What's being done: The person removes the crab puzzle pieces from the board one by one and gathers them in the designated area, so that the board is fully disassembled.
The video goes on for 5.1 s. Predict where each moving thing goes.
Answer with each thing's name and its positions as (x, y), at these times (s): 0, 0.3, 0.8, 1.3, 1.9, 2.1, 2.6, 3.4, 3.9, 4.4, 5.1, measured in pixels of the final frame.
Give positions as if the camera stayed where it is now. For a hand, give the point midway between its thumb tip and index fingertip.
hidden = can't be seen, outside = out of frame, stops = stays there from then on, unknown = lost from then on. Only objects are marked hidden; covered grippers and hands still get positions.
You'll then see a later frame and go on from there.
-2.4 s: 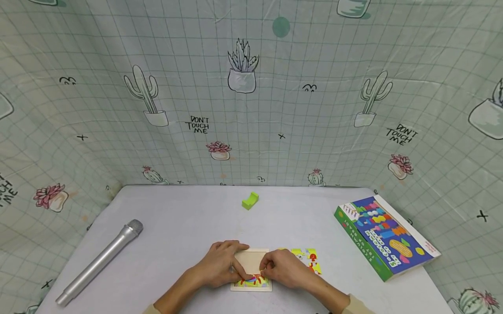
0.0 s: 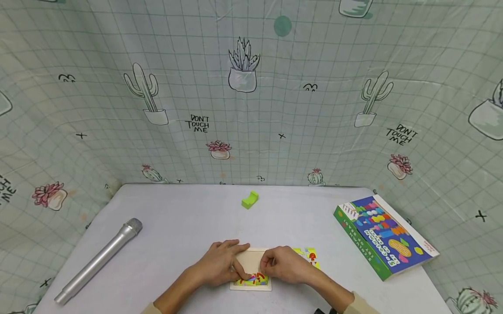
yellow corner puzzle piece with red crab legs: (262, 280) (270, 278) (305, 278) (321, 286) (320, 282) stops
right hand: (265, 269) (274, 268) (308, 267) (319, 274) (316, 271) (316, 270) (315, 270) (315, 271) (316, 270) (300, 271) (263, 274)

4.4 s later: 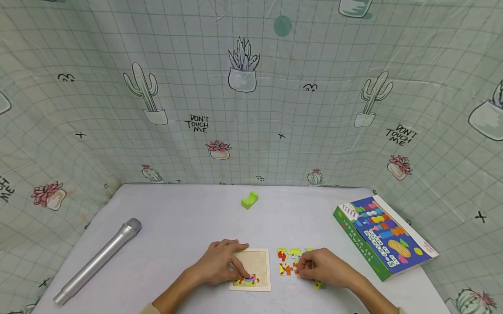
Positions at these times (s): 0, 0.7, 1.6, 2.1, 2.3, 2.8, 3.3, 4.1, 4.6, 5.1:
edge puzzle piece with purple stripes: (250, 282) (250, 282) (250, 282) (248, 281) (248, 281) (250, 281) (259, 276) (299, 280) (301, 282) (303, 282)
right hand: (299, 271) (262, 274) (255, 278) (255, 276) (255, 276) (256, 275) (266, 270) (301, 274) stops

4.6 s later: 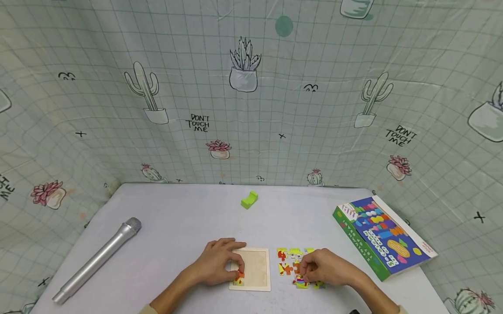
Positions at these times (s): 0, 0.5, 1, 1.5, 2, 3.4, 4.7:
right hand: (303, 276) (303, 274) (303, 275) (303, 275) (301, 274) (246, 275) (242, 271)

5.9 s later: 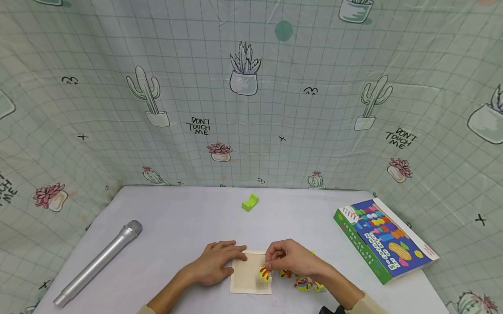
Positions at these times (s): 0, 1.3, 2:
yellow corner puzzle piece with red-orange stripes: (265, 274) (288, 285) (288, 284)
right hand: (268, 262) (287, 276) (286, 276)

